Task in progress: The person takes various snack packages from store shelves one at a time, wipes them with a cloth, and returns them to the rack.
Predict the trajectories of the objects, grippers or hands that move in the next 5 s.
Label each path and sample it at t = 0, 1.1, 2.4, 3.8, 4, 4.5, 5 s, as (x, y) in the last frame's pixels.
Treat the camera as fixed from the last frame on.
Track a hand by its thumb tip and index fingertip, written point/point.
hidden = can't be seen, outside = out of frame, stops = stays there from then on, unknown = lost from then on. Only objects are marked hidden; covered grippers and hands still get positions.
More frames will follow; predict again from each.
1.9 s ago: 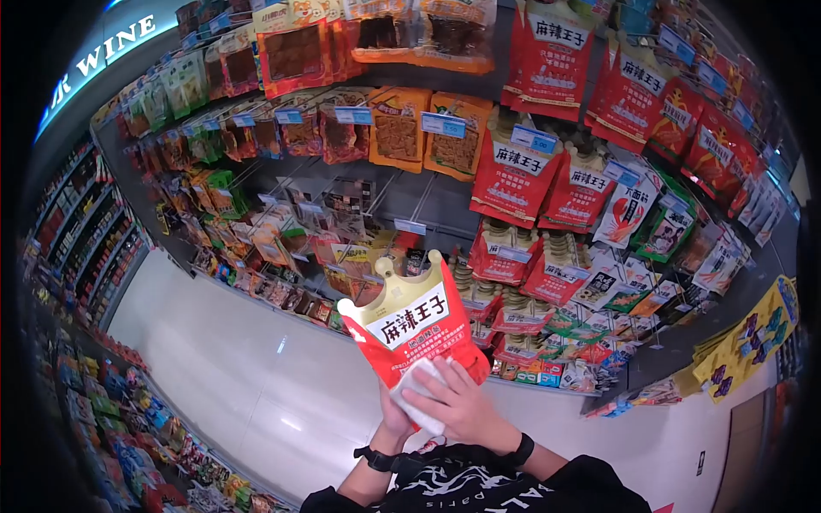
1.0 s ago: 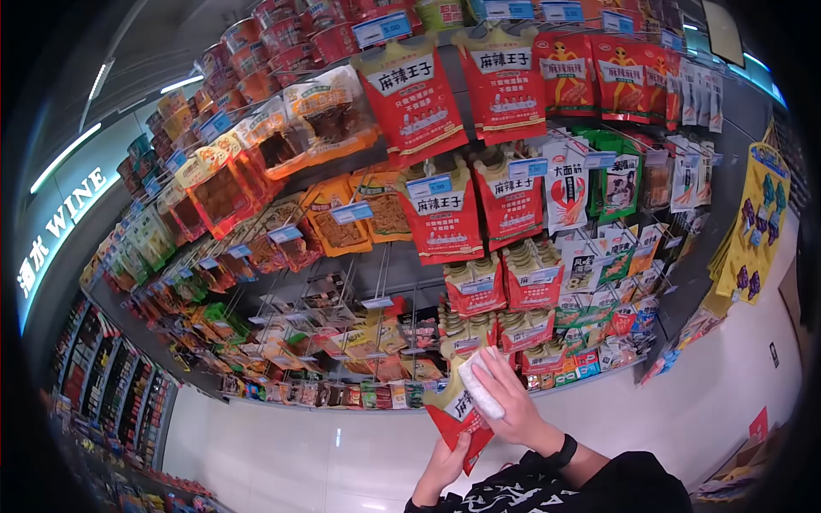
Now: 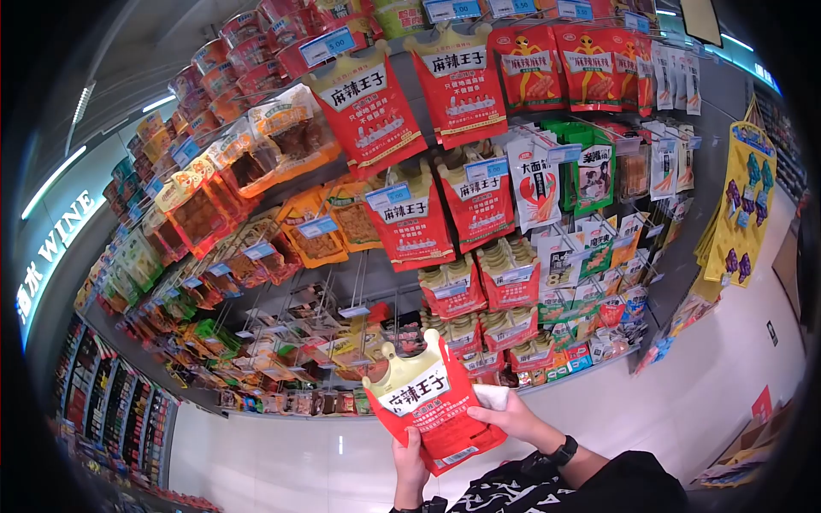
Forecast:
white cloth: (491, 396) (509, 485) (507, 327) (500, 298) stops
red crown-top snack bag: (432, 407) (439, 460) (465, 342) (466, 306) stops
left hand: (408, 428)/(406, 412) (423, 498)/(442, 455) (440, 355)/(444, 357) (447, 292)/(436, 280) stops
right hand: (472, 408)/(462, 391) (519, 492)/(495, 486) (478, 343)/(476, 334) (476, 308)/(482, 304) (474, 306)/(478, 304) (476, 310)/(481, 308) (474, 304)/(479, 302)

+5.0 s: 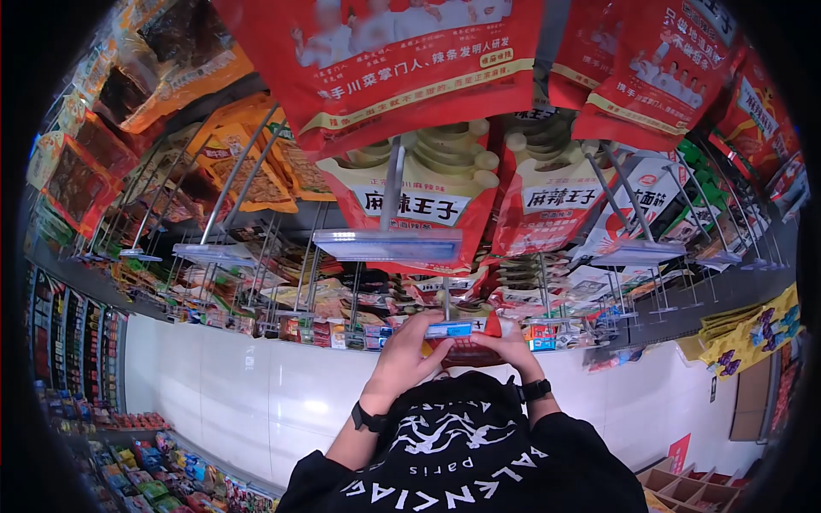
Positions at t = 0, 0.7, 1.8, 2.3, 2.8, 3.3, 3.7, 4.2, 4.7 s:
white cloth: (508, 327) (508, 321) (549, 387) (567, 395) (461, 451) (452, 463) (549, 400) (494, 492) (530, 443)
red crown-top snack bag: (472, 346) (447, 306) stops
red crown-top snack bag: (526, 304) (526, 304) (531, 321) (506, 411) (406, 408) (404, 397) (465, 398) (446, 397) (506, 402)
left hand: (450, 343)/(438, 319) (445, 357)/(418, 314) (481, 430)/(458, 399) (488, 443)/(495, 429) (394, 457)/(411, 429) (392, 453)/(404, 425) (427, 451)/(425, 421) (499, 450)/(475, 409) (468, 442)/(485, 414)
right hand: (473, 336)/(477, 325) (504, 325)/(508, 317) (553, 380)/(558, 369) (569, 400)/(572, 381) (470, 458)/(446, 457) (463, 473)/(439, 472) (536, 406)/(529, 380) (492, 509)/(483, 490) (519, 460)/(521, 437)

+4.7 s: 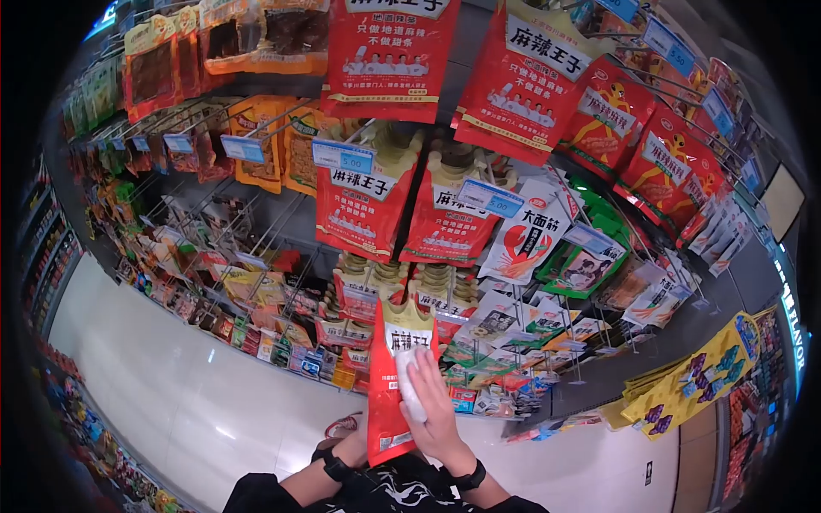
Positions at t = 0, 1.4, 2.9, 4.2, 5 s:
white cloth: (412, 383) (470, 364) (481, 350) (467, 347) (477, 367)
red crown-top snack bag: (400, 374) (437, 365) (445, 352) (436, 316) (436, 316)
left hand: (356, 393)/(378, 379) (417, 370)/(416, 337) (432, 328)/(442, 303) (396, 370)/(414, 353) (402, 383)/(411, 361)
right hand: (401, 406)/(403, 369) (453, 360)/(451, 356) (461, 342)/(463, 342) (454, 337)/(462, 332) (482, 362)/(483, 363)

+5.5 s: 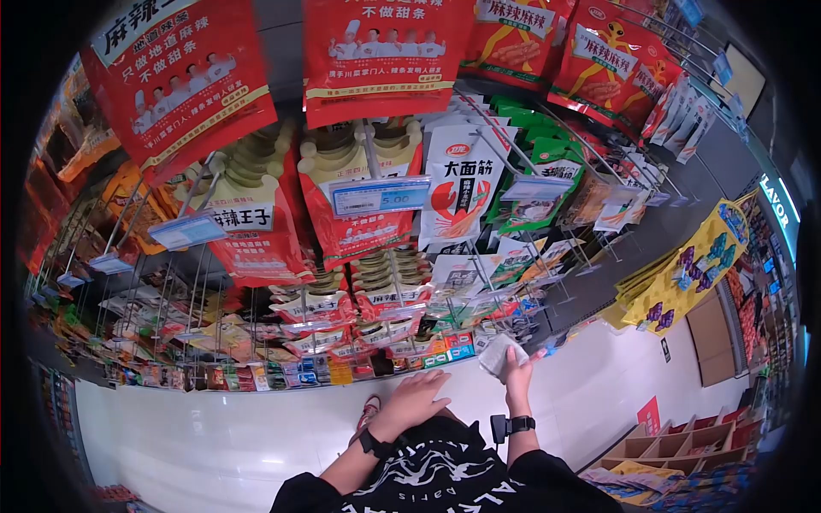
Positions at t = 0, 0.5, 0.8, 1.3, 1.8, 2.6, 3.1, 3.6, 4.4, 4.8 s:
white cloth: (500, 357) (512, 322) (507, 296) (490, 293) (510, 333) (543, 430) (594, 396) (579, 439) (604, 421) (595, 442)
white seaweed snack bag: (462, 274) (462, 274) (462, 274) (467, 282) (490, 331) (537, 418) (580, 419) (543, 417) (586, 414) (577, 414)
left hand: (447, 403)/(445, 375) (467, 331)/(447, 303) (460, 302)/(433, 281) (457, 304)/(443, 299) (487, 343)/(473, 336) (516, 429)/(519, 418) (560, 433)/(554, 422) (519, 452)/(516, 423) (591, 443)/(557, 421) (553, 467)/(564, 424)
right hand: (512, 347)/(511, 343) (514, 318)/(513, 315) (499, 299)/(496, 292) (490, 292)/(489, 286) (508, 326)/(502, 324) (550, 437)/(545, 422) (591, 409)/(597, 388) (583, 440)/(579, 441) (601, 426)/(598, 409) (593, 447)/(596, 440)

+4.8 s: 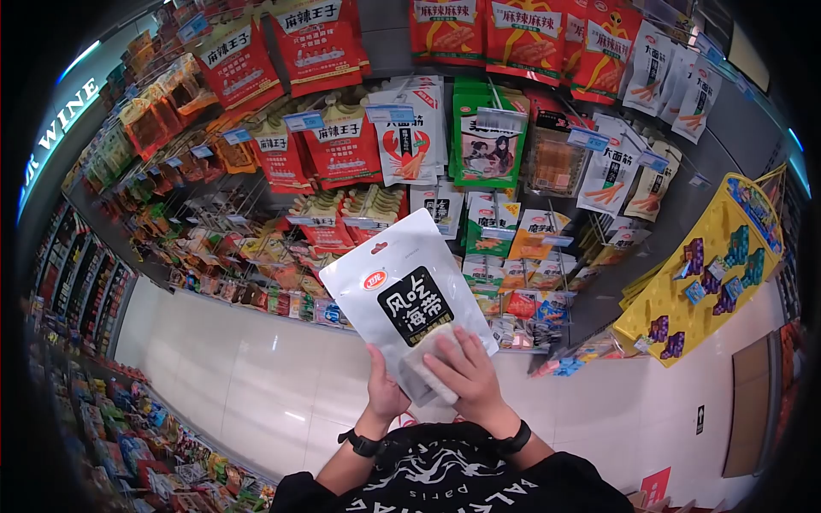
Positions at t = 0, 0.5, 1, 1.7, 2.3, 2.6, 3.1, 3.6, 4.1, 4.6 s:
white cloth: (435, 366) (441, 359) (446, 345) (512, 335) (511, 295) (490, 269) (470, 251) (473, 251) (481, 255) (459, 220)
white seaweed snack bag: (409, 305) (433, 318) (454, 328) (487, 307) (482, 289) (465, 269) (444, 255) (448, 246) (452, 243) (438, 220)
left hand: (366, 346)/(411, 326) (407, 350)/(427, 333) (432, 349)/(443, 342) (503, 361)/(500, 317) (481, 301)/(475, 280) (440, 237)/(432, 220) (427, 226)/(419, 216) (418, 218)/(415, 218) (421, 222)/(419, 222) (422, 224)/(420, 224)
right hand: (439, 379)/(428, 355) (446, 374)/(435, 349) (451, 360)/(442, 329) (495, 333)/(492, 315) (497, 286)/(494, 286) (475, 262)/(474, 262) (456, 251)/(456, 253) (459, 250)/(461, 249) (464, 252)/(466, 251) (450, 220)/(452, 222)

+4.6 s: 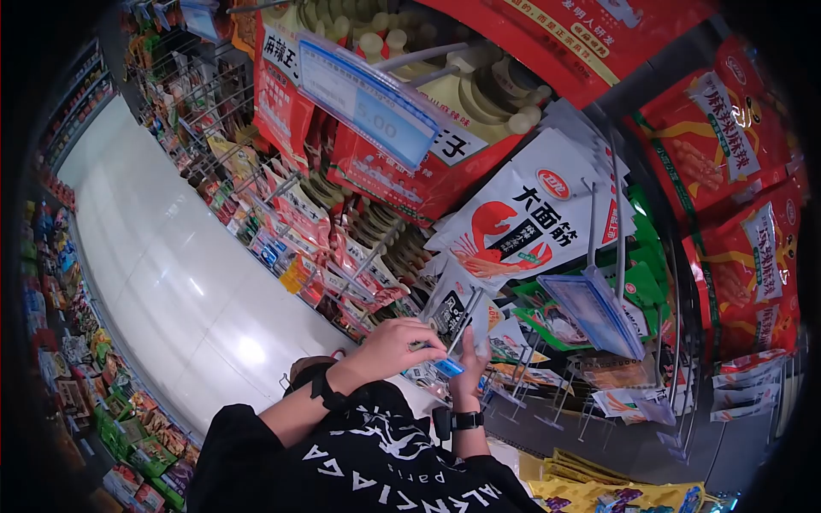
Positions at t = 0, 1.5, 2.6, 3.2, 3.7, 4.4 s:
white cloth: (478, 336) (501, 363) (473, 485) outside outside outside
green and white snack bag: (509, 340) (495, 347) (470, 459) outside outside outside
left hand: (440, 357)/(437, 350) (414, 362)/(412, 334) (419, 469)/(413, 434) outside outside outside
right hand: (470, 331)/(469, 327) (501, 368)/(535, 356) (476, 479)/(478, 470) outside outside outside

